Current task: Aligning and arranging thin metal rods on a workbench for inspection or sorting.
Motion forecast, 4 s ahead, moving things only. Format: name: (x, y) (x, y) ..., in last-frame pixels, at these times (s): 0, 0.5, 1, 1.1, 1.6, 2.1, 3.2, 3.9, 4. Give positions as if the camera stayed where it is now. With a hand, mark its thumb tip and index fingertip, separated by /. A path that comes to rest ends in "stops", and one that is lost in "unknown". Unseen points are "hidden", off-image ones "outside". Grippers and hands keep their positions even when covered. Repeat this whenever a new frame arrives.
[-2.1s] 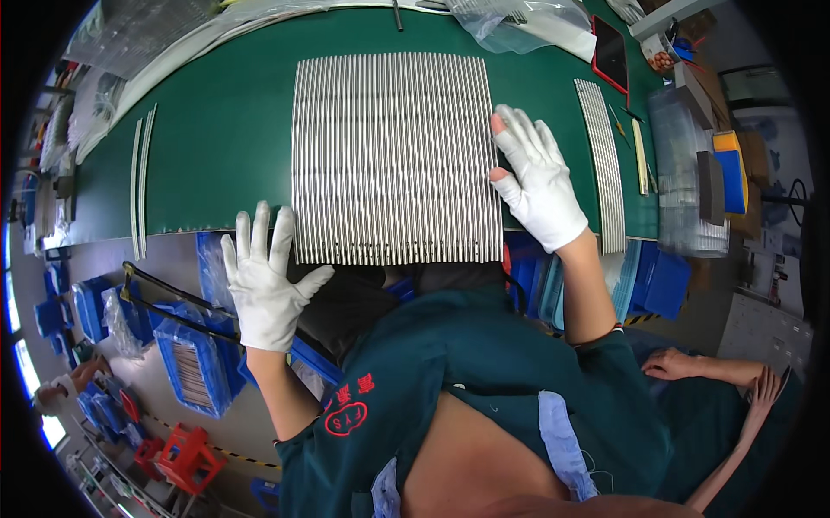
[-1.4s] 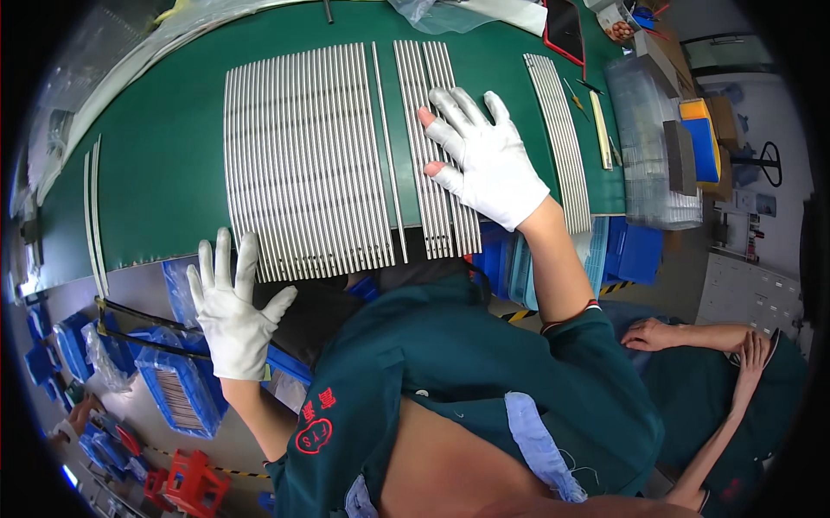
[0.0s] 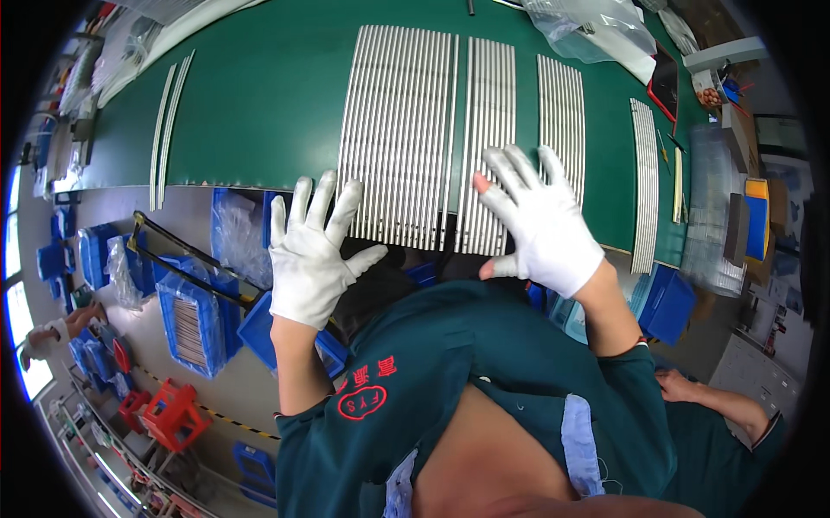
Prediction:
batch of thin metal rods: (441, 140) (450, 144) (471, 145) (473, 144) (482, 142) (478, 141) (478, 142) (494, 126) (492, 126)
left hand: (370, 250)/(351, 179) (422, 254)/(433, 181) (392, 249)/(373, 158) (411, 256)/(400, 164) (453, 286)/(470, 237) (419, 265)/(428, 208) (382, 257)/(370, 194) (489, 233)/(509, 181) (482, 231)/(499, 177)
right hand: (482, 276)/(483, 174) (529, 223)/(536, 157) (526, 221)/(534, 157) unknown

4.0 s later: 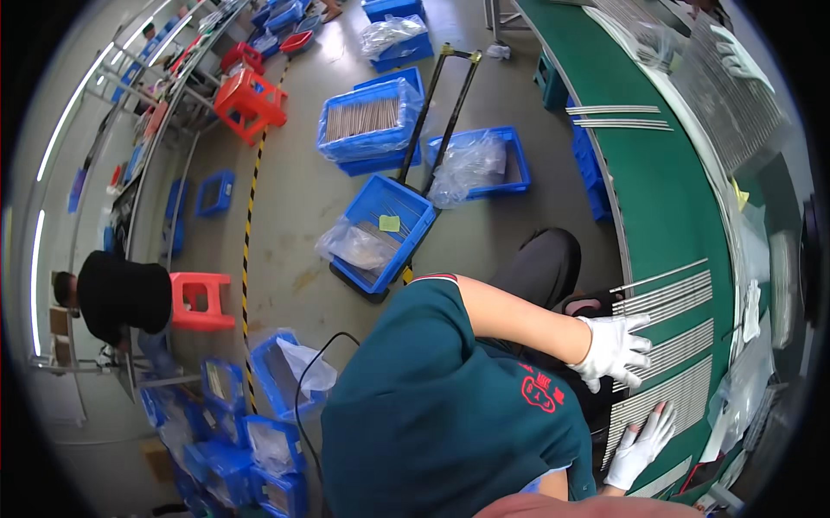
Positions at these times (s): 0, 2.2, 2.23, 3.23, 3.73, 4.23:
batch of thin metal rods: (661, 368) (653, 344) stops
left hand: (594, 391)/(635, 386) (630, 306)/(661, 273) (626, 306)/(660, 274) (577, 336)/(632, 293) stops
right hand: (633, 419)/(665, 402) (613, 419)/(651, 411) (603, 422)/(646, 413) (571, 422)/(628, 405) (554, 435)/(598, 415) (555, 439)/(596, 419)

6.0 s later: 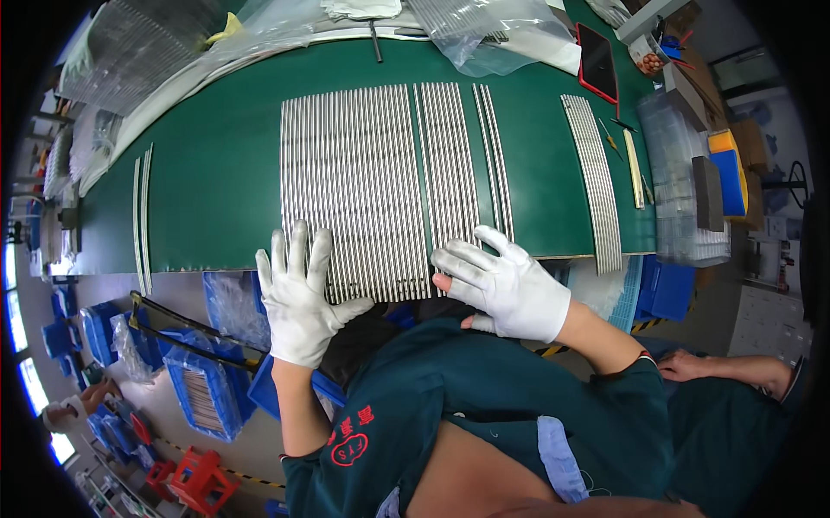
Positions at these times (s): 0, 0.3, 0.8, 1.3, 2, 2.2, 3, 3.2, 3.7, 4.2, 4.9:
batch of thin metal rods: (386, 190) (386, 191) (389, 192) (403, 191) (397, 190) (404, 190) (405, 187) (418, 187) (428, 185) stops
left hand: (364, 301)/(319, 230) (362, 302)/(318, 228) (366, 299)/(322, 228) (367, 299)/(323, 228) (368, 301)/(323, 229) (367, 302)/(323, 232) (407, 324)/(396, 248) (365, 311)/(328, 236) (408, 305)/(383, 223) (399, 291)/(356, 214) (376, 212)/(338, 155)
right hand: (466, 326)/(439, 281) (475, 324)/(450, 277) (485, 324)/(469, 268) (448, 323)/(420, 267) (432, 324)/(397, 271) (459, 323)/(435, 270) (492, 279)/(489, 211) (495, 278)/(489, 213) (495, 278)/(488, 214) (483, 279)/(476, 211) (468, 239)/(466, 176)

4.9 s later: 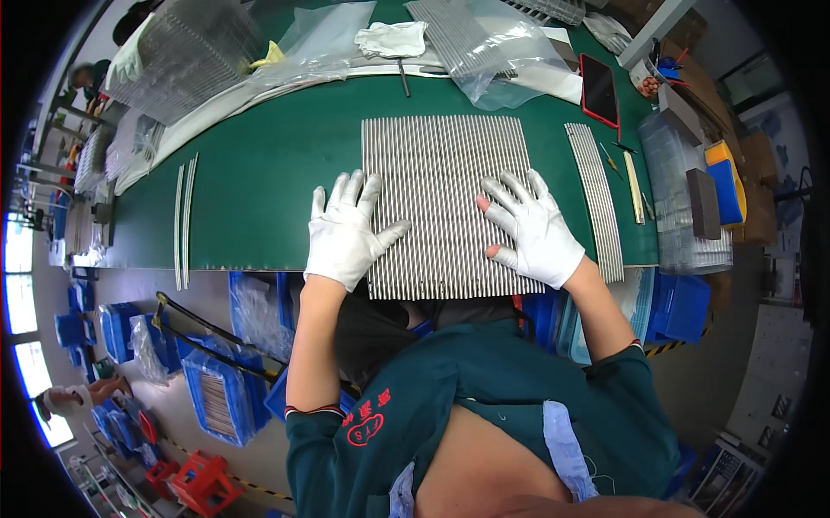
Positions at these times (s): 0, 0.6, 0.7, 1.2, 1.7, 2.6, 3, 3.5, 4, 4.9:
left hand: (403, 227)/(371, 177) (378, 206)/(362, 177) (355, 213)/(347, 186) (428, 309)/(407, 235) (448, 306)/(437, 234) (432, 312)/(419, 239) (435, 307)/(423, 238) (439, 318)/(430, 250) (391, 315)/(361, 250) (377, 316)/(345, 257)
right hand: (484, 253)/(483, 198) (499, 224)/(508, 166) (514, 223)/(526, 170) (524, 219)/(533, 187) stops

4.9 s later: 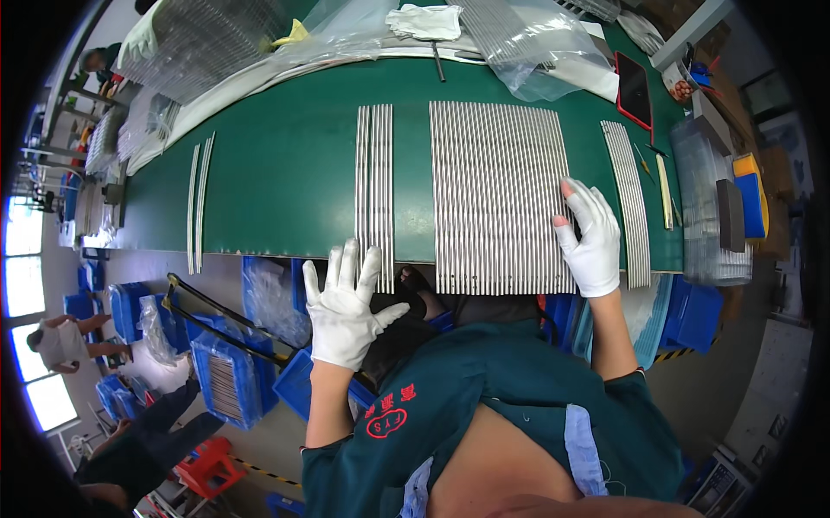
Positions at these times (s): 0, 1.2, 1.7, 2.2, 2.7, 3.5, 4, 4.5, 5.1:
batch of thin metal rods: (469, 197) (470, 196) (474, 196) (471, 199) (458, 195) (464, 196) (455, 194) (450, 196) (445, 195)
left hand: (400, 308)/(370, 245) (461, 316)/(467, 251) (435, 316)/(430, 247) (498, 314)/(519, 251) (438, 315)/(433, 247) (464, 313)/(483, 256) (538, 317)/(567, 254) (511, 321)/(532, 260) (462, 315)/(471, 258)
right hand: (556, 215)/(565, 184) (551, 218)/(562, 186) (553, 216)/(563, 185) (591, 222)/(610, 188) (599, 234)/(621, 202) (596, 237)/(619, 203) (596, 235)/(620, 202) (592, 225)/(610, 192) (483, 231)/(469, 181)

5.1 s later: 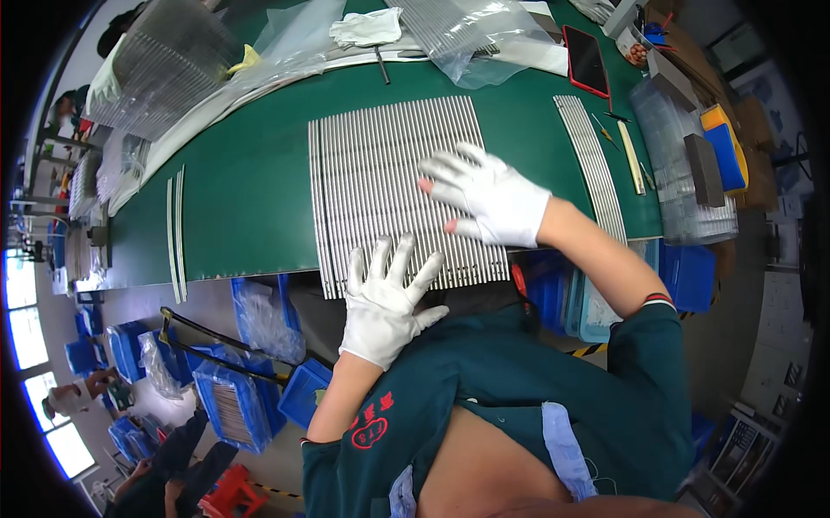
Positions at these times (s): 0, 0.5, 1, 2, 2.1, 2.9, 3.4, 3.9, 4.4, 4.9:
batch of thin metal rods: (405, 194) (410, 197) (409, 198) (408, 195) (409, 195) (405, 195) (401, 197) (396, 198) (390, 197) (381, 201)
left hand: (440, 310)/(438, 252) (389, 307)/(351, 249) (397, 306)/(361, 251) (419, 303)/(392, 236) (426, 305)/(403, 238) (415, 312)/(401, 247) (381, 305)/(355, 252) (432, 309)/(416, 242) (419, 309)/(403, 245) (490, 307)/(507, 248)
right hand: (447, 225)/(426, 177) (407, 179)/(387, 135) (378, 198)/(354, 153) (499, 228)/(502, 169) (503, 225)/(509, 168) unknown

